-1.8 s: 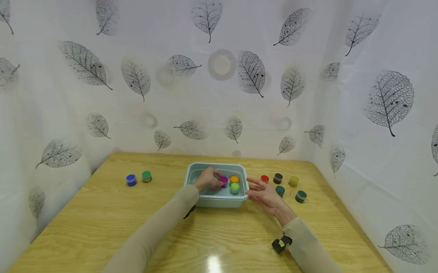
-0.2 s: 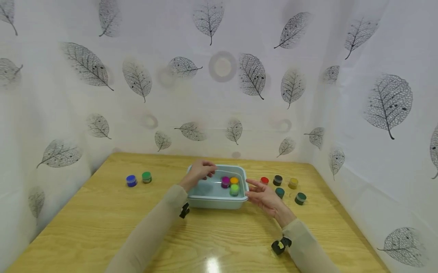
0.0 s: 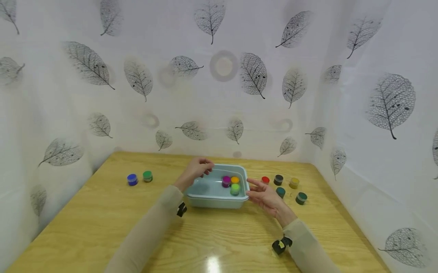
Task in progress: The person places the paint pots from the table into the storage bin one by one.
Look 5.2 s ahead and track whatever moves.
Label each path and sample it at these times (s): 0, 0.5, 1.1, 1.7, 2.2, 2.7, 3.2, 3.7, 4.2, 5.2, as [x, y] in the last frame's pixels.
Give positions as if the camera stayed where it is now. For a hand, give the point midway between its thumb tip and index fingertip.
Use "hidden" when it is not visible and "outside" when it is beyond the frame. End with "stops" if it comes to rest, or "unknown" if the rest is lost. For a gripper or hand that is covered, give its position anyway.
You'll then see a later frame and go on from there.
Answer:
green paint pot: [148, 177] [148, 177] [148, 177] [148, 177] [148, 177] [148, 177] [151, 178] [152, 179] [156, 174] [178, 168]
left hand: [214, 166] [203, 164] [186, 164] [170, 168] [157, 168] [151, 169] [154, 174] [153, 178] [158, 172] [181, 169]

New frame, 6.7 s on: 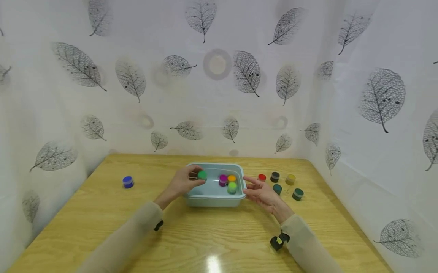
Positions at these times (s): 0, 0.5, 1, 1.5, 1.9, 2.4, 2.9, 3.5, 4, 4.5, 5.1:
green paint pot: [202, 177] [211, 179] [215, 179] [220, 182] [222, 186] stops
left hand: [204, 178] [212, 179] [217, 180] [221, 184] [223, 188] [222, 189] [221, 188] [221, 181] [213, 171] [205, 168] [192, 170]

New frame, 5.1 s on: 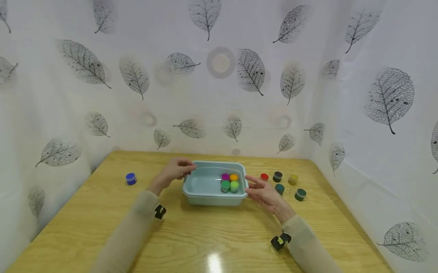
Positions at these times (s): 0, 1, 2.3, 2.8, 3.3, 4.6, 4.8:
blue paint pot: [131, 178] [131, 178] [131, 178] [131, 179] [132, 179] [170, 165] [174, 164]
left hand: [194, 168] [161, 167] [134, 170] [132, 176] [135, 178] [173, 163] [177, 162]

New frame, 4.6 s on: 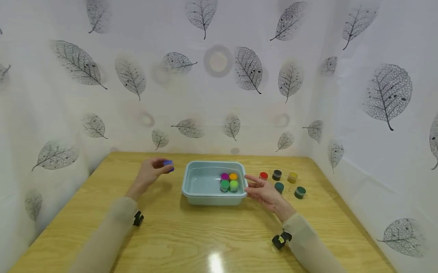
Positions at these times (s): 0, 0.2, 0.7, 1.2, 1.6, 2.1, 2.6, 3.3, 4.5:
blue paint pot: [168, 165] [173, 165] [182, 165] [189, 165] [195, 168] [203, 170] [210, 174] [213, 179] [215, 179]
left hand: [171, 164] [175, 163] [185, 163] [192, 165] [199, 168] [206, 170] [213, 173] [215, 180] [216, 180]

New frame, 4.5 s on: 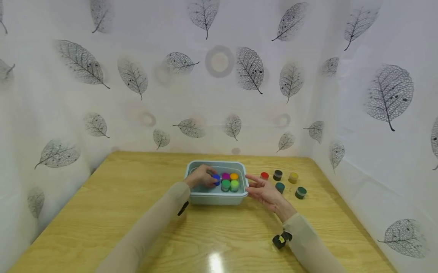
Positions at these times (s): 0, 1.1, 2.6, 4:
left hand: [217, 180] [215, 172] [194, 172] [188, 178]
right hand: [246, 183] [246, 182] [279, 176] [299, 185]

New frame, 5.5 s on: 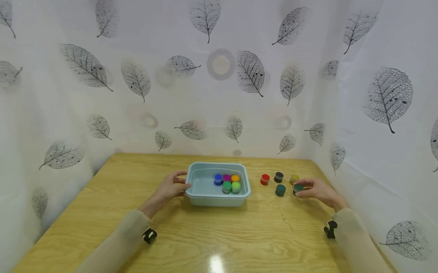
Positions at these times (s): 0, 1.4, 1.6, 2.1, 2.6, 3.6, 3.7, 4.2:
dark green paint pot: [298, 190] [253, 185] [247, 184] [240, 184] [234, 183] [222, 185] stops
right hand: [296, 190] [249, 184] [244, 184] [236, 185] [230, 184] [219, 185] stops

